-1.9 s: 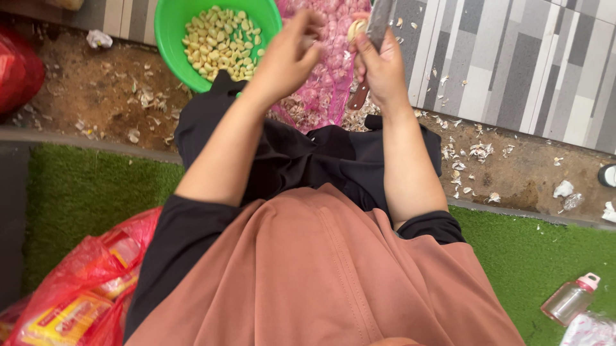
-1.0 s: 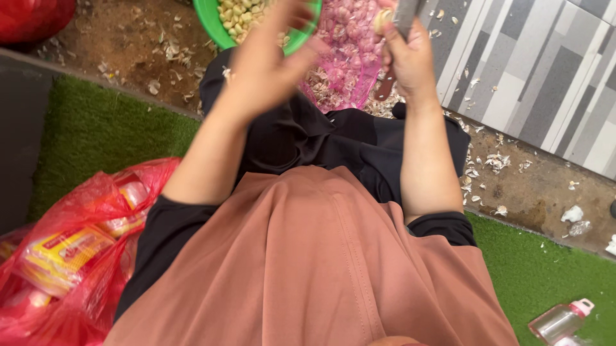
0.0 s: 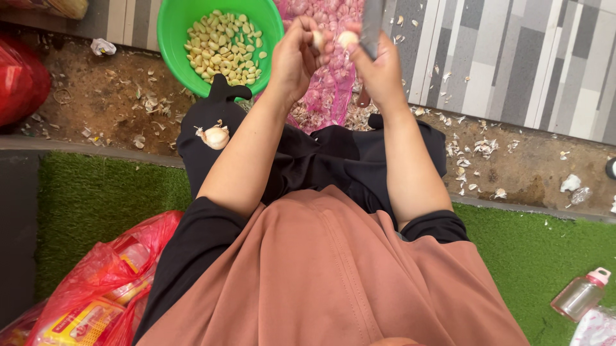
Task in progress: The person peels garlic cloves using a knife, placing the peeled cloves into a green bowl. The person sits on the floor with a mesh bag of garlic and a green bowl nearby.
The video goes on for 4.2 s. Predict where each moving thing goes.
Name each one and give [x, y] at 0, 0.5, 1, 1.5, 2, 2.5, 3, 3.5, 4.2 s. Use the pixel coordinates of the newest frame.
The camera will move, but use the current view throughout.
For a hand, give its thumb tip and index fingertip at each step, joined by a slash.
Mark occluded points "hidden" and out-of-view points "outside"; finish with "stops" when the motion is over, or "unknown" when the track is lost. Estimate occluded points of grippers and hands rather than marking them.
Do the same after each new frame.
knife with brown wooden handle: [371, 38] [366, 35] [358, 37] [362, 35] [358, 46] [383, 30] [351, 35] [353, 33] [352, 41]
plump garlic clove: [347, 39] [334, 33] [339, 35] [343, 41] [343, 47] [336, 40] [338, 40] [339, 40] [334, 40]
small garlic clove: [317, 39] [316, 44] [320, 44] [323, 49] [320, 49] [318, 49] hidden hidden [313, 53]
left hand: [313, 31]/[316, 30] [335, 36]/[334, 28] [340, 39]/[337, 30] [347, 45]/[344, 38] [344, 50]/[347, 44] [338, 47]/[340, 34] [340, 50]/[335, 35] stops
right hand: [348, 45]/[348, 29] [351, 48]/[354, 24] [347, 52]/[351, 35] [350, 52]/[356, 34] [357, 50]/[360, 43] [373, 35]/[368, 38] [349, 54]/[349, 37] [355, 50]/[357, 33] [348, 56]/[347, 35]

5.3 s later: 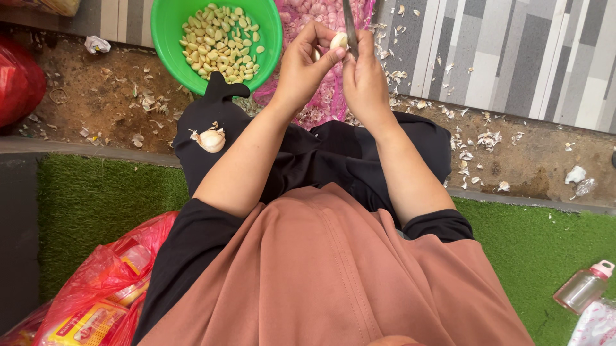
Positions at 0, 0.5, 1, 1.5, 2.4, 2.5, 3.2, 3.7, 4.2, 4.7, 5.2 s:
knife with brown wooden handle: [351, 38] [355, 38] [362, 47] [381, 33] outside [380, 5] [337, 51] [333, 43] [331, 34] [377, 28] [344, 41]
plump garlic clove: [339, 41] [329, 39] [311, 32] [325, 36] [321, 28] [323, 26] [317, 24] [319, 29] [322, 29] [326, 36] [329, 33]
small garlic clove: [317, 55] hidden hidden hidden hidden hidden [300, 45] [302, 47] [304, 48] hidden hidden
left hand: [345, 49]/[338, 40] [334, 38]/[344, 31] [310, 38]/[321, 15] [327, 39]/[333, 31] [325, 29]/[327, 29] [329, 30]/[329, 25] [324, 34]/[317, 25] [326, 39]/[319, 28] [329, 40]/[329, 28] stops
right hand: [346, 53]/[351, 37] [352, 54]/[356, 34] [346, 50]/[359, 34] [393, 18]/[390, 8] [397, 11]/outside [382, 12]/outside [340, 74]/[345, 42] [341, 76]/[341, 34] [350, 67]/[345, 36] [372, 43]/[376, 22] [343, 63]/[349, 29]

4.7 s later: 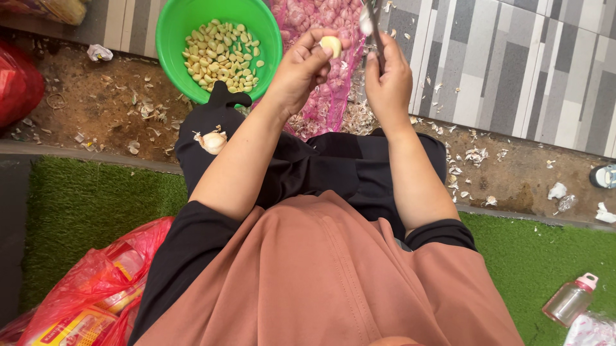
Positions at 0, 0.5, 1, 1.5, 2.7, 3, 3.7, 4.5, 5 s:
knife with brown wooden handle: [377, 40] [347, 51] [344, 49] [375, 39] [353, 49] [351, 50] [355, 53] [369, 45] [346, 58]
small garlic clove: hidden hidden hidden [313, 56] [334, 50] [337, 50] [337, 61] [331, 46] [338, 54]
left hand: [331, 50]/[335, 36] [332, 52]/[332, 36] [332, 49]/[332, 39] [329, 51]/[321, 31] [338, 53]/[337, 45] [339, 52]/[339, 48] [336, 52]/[346, 46] [330, 48]/[335, 35] [340, 58]/[338, 51]
right hand: [372, 54]/[377, 35] [345, 71]/[352, 40] [350, 69]/[350, 48] [373, 53]/[377, 36] [347, 65]/[346, 44] [348, 66]/[349, 51] [347, 71]/[349, 45] [360, 57]/[364, 61] [351, 70]/[348, 48]

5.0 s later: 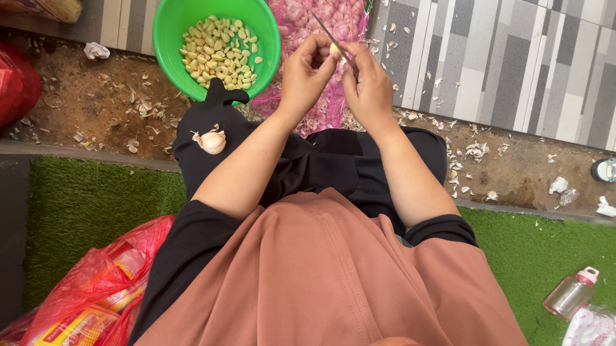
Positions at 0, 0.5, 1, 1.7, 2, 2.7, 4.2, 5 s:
knife with brown wooden handle: [344, 54] [345, 46] [348, 44] [353, 42] [349, 45] [348, 46] [344, 45] [359, 39]
small garlic clove: [335, 50] [338, 49] [337, 49] [328, 42] [334, 46] [335, 45] [331, 47] [231, 14]
left hand: [337, 54]/[335, 47] [339, 55]/[338, 46] [337, 52]/[337, 44] [327, 45]/[327, 31] [334, 50]/[332, 38] [329, 50]/[333, 30] [333, 57]/[311, 13] [296, 26]/outside
right hand: [348, 66]/[345, 44] [348, 63]/[349, 46] [348, 64]/[349, 41] [349, 60]/[352, 41] [344, 63]/[347, 49] [350, 63]/[351, 48] [347, 64]/[350, 41] [357, 53]/[355, 46]

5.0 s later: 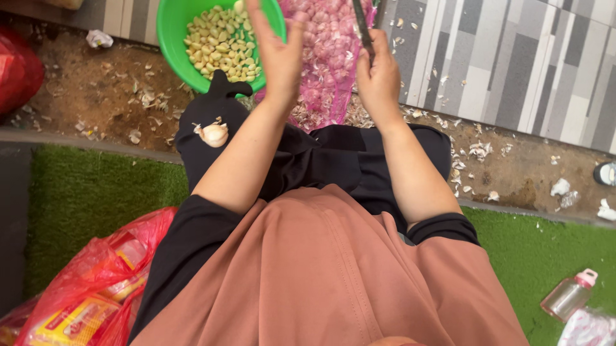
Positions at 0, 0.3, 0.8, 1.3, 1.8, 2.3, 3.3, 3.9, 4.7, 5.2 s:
knife with brown wooden handle: [366, 37] [366, 37] [364, 36] [344, 55] [373, 49] [357, 45] [349, 40] [362, 41] [360, 46] [348, 46]
partial garlic bulb: [214, 135] [214, 135] [214, 133] [299, 79] [348, 54] [320, 43] hidden [330, 57] [334, 57] [318, 38]
left hand: [303, 21]/outside [324, 32]/[310, 2] [223, 147]/[213, 110] [293, 93]/[300, 65] [340, 68]/[350, 38] [315, 39]/[323, 30] [331, 51]/[324, 54] [322, 42]/[334, 50] [341, 64]/[332, 49] [312, 36]/[319, 26]
right hand: [363, 51]/[362, 44] [357, 49]/[360, 39] [353, 50]/[360, 43] [330, 68]/[326, 61] [361, 48]/[356, 55] [340, 51]/[338, 46] [338, 48]/[342, 46] [353, 44]/[343, 48] [349, 51]/[344, 59] [329, 55]/[333, 50]

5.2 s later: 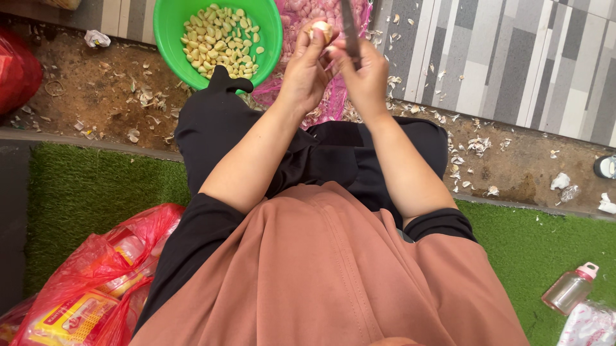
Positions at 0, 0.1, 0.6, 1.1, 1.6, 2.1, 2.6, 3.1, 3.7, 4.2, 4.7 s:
knife with brown wooden handle: [351, 40] [337, 43] [349, 37] [342, 38] [358, 37] [362, 38] [357, 37] [356, 36] [359, 39] [374, 32] [351, 38]
partial garlic bulb: [321, 33] [316, 33] [332, 35] [330, 39] [333, 42] [319, 46] [318, 47] [320, 49] [315, 44] stops
garlic clove: hidden hidden hidden hidden [345, 39] [341, 40] [335, 38] [337, 42] [343, 43] [330, 32] [334, 36]
left hand: [315, 31]/[322, 21] [311, 30]/[320, 18] [341, 43]/[330, 33] [339, 47]/[329, 36] [342, 49]/[333, 41] [339, 45]/[338, 42] [339, 41]/[338, 35] [340, 44]/[338, 43] [344, 54]/[341, 37] [333, 36]/[330, 34] [336, 41]/[329, 38]
right hand: [333, 50]/[336, 45] [326, 54]/[332, 44] [348, 54]/[348, 28] [341, 61]/[345, 25] [348, 50]/[347, 28] [355, 50]/[351, 34] [349, 51]/[343, 37] [349, 54]/[350, 35] [352, 55]/[354, 40] [365, 39]/[360, 38] [349, 57]/[350, 41]

